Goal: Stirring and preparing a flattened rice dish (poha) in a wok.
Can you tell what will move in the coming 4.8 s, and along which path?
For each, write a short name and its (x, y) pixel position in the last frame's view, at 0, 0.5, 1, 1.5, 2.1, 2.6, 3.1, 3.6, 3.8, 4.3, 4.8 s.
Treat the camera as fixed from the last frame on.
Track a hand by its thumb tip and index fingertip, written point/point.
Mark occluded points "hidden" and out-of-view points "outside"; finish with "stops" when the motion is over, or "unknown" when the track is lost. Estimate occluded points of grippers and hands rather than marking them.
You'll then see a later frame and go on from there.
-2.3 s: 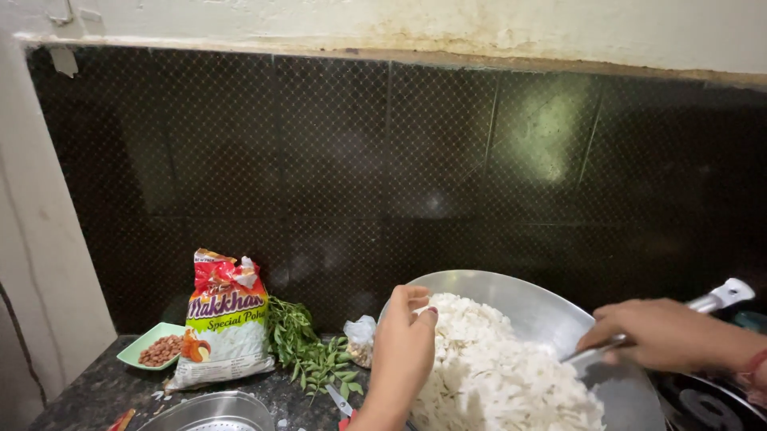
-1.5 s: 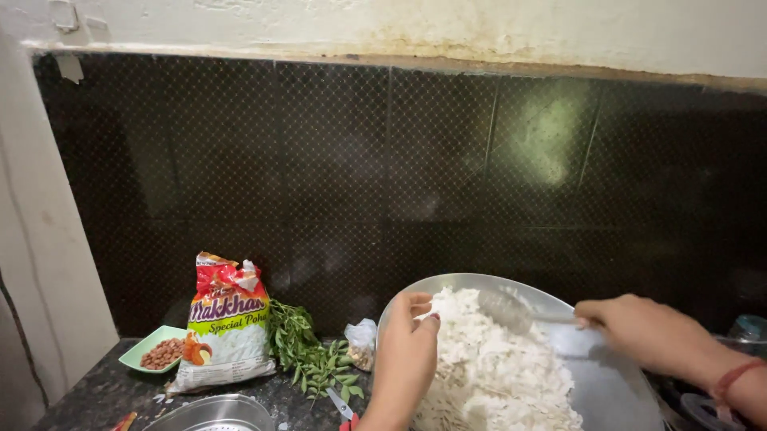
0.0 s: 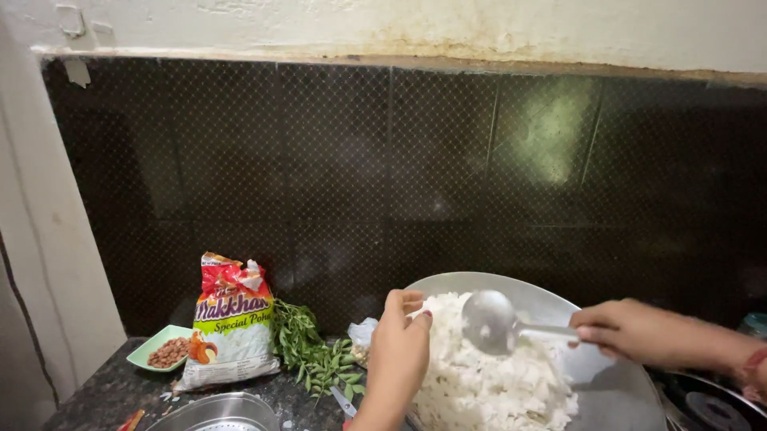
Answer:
steel slotted spoon: (557, 333) (571, 341) (559, 276) (529, 294) (555, 280) (600, 319) (537, 349) (540, 376) (566, 339) (537, 372) (578, 393)
white flattened rice (poha): (489, 369) (494, 371) (492, 372) (491, 372) (505, 373) (502, 369) (497, 369) (497, 358) (499, 366) (516, 390) (512, 377)
left hand: (425, 313)/(415, 297) (428, 313)/(417, 299) (422, 313)/(412, 302) (400, 283)/(400, 300) (435, 277)/(433, 284) (437, 282)/(434, 289) (435, 280)/(432, 289) (431, 277)/(431, 291) (432, 277)/(432, 290) (435, 271)/(435, 288) (438, 270)/(435, 287)
right hand: (574, 337)/(580, 349) (591, 341)/(586, 336) (563, 284)/(547, 280) (537, 299)/(519, 302) (574, 293)/(535, 298) (595, 327)/(567, 328) (546, 350)/(550, 365) (557, 363)/(561, 387) (576, 343)/(588, 356) (558, 376)/(520, 368) (601, 400)/(564, 396)

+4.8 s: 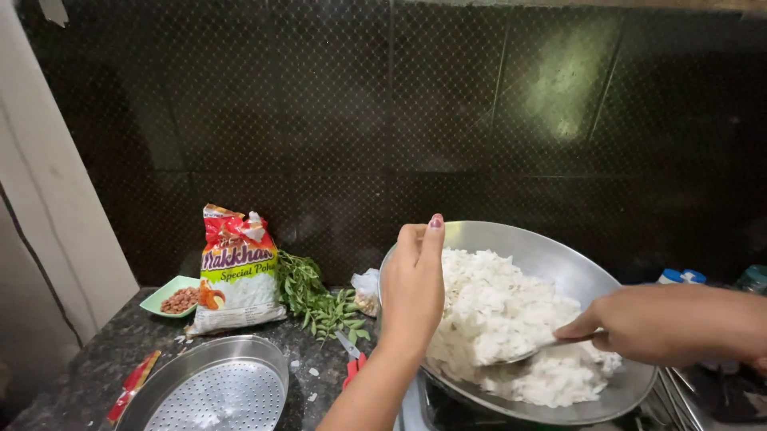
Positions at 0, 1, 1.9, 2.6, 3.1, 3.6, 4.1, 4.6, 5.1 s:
steel slotted spoon: (575, 340) (626, 284) (587, 267) (589, 260) (536, 313) (565, 269) (595, 284) stops
white flattened rice (poha): (509, 326) (504, 329) (492, 321) (501, 326) (501, 337) (505, 326) (493, 310) stops
left hand: (435, 220)/(432, 239) (419, 229)/(419, 243) (425, 229)/(422, 241) (429, 230)/(428, 243) (424, 230)/(427, 244) (435, 236)/(435, 247) (481, 316)/(486, 305) (540, 305)/(532, 293) (543, 301)/(543, 299)
right hand: (598, 347)/(561, 343) (649, 283)/(615, 273) (591, 276)/(576, 273) (604, 266)/(560, 245) (536, 315)/(534, 318) (576, 270)/(569, 271) (532, 342)/(514, 329) (531, 301)/(527, 295) (552, 299)/(542, 298)

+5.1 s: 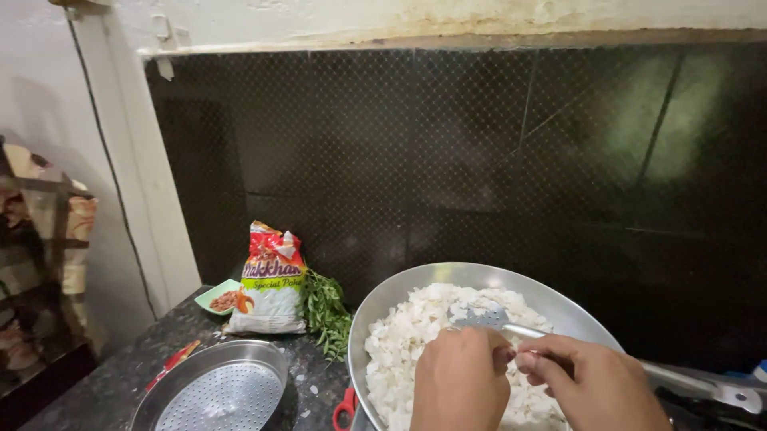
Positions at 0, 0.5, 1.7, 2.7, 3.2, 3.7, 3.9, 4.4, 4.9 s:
left hand: (499, 355)/(503, 352) (517, 365)/(506, 370) (516, 354)/(518, 346) (510, 368)/(505, 345) (530, 353)/(525, 356) (532, 351)/(540, 364) (530, 352)/(537, 359) (536, 364)/(544, 377) (535, 351)/(545, 362)
right hand: (527, 357)/(524, 354) (531, 370)/(531, 358) (536, 370)/(529, 342) (537, 384)/(529, 365) (547, 369)/(544, 354) (547, 365)/(540, 352) (549, 368)/(541, 345) (558, 373)/(549, 351) (561, 364)/(547, 343)

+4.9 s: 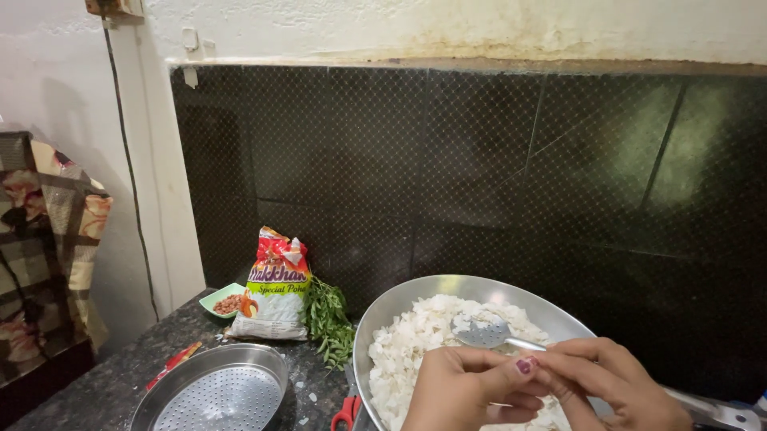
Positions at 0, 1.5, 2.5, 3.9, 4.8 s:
steel slotted spoon: (585, 364) (585, 364) (585, 364) (596, 319) (568, 352)
white flattened rice (poha): (457, 363) (457, 363) (457, 363) (484, 408) (481, 399)
left hand: (526, 360)/(535, 373) (507, 342)/(508, 352) (504, 362)/(507, 361) (411, 303)/(403, 271) (408, 305)/(401, 277)
right hand: (553, 377)/(539, 356) (545, 351)/(536, 342) (528, 360)/(523, 343) (568, 340)/(553, 316) (561, 352)/(570, 376)

